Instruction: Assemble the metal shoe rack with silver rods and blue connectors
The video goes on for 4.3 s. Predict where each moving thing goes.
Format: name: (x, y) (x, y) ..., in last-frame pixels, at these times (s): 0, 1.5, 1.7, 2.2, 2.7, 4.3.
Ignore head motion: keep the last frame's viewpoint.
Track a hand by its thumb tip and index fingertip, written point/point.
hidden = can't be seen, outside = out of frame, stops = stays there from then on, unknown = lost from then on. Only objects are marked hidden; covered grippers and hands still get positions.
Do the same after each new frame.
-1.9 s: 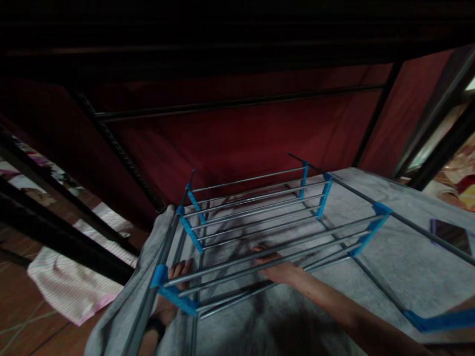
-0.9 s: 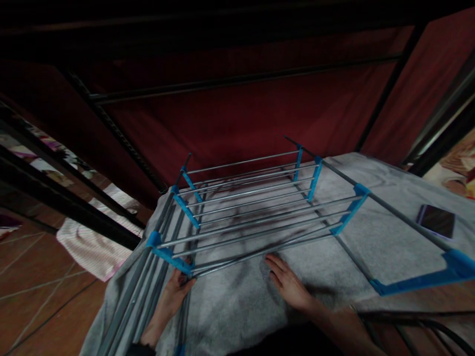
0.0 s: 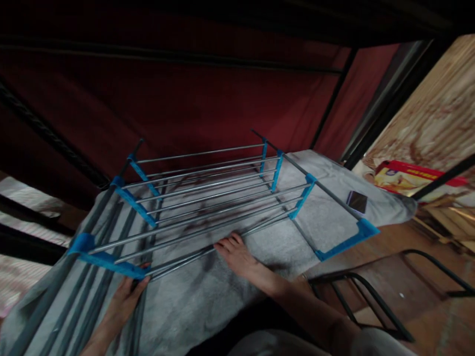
left hand: (150, 276)/(149, 270) (136, 275)/(140, 268) (140, 274)/(140, 269) (144, 272)/(144, 269) (147, 273)/(145, 269) (136, 269)/(129, 253)
right hand: (225, 253)/(214, 247) (226, 244)/(212, 244) (229, 243)/(216, 242) (222, 245)/(217, 246) (220, 244)/(218, 246) (208, 250)/(201, 245)

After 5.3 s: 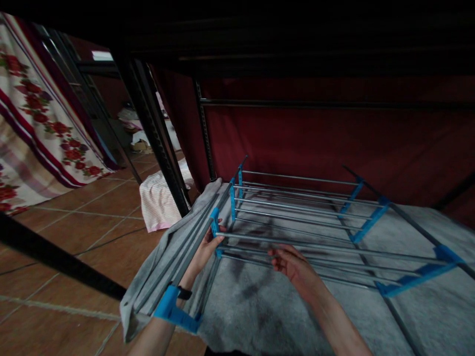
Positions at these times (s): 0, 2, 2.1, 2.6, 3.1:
silver metal rod: (303, 264) (306, 258) (301, 257) (301, 257) (305, 252)
right hand: (279, 252)/(273, 245) (276, 241)/(268, 237) (275, 250)/(267, 248) (285, 255)/(281, 249) (283, 247)/(282, 248)

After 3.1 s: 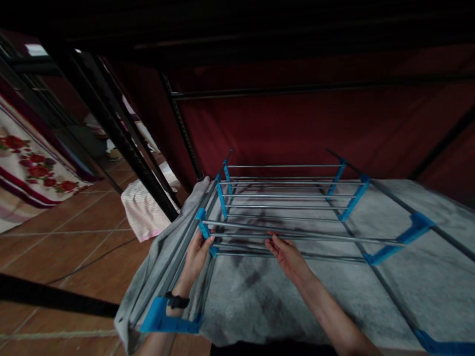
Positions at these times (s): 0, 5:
silver metal rod: (304, 232) (346, 225)
right hand: (274, 237)/(274, 238) (341, 224)/(330, 226)

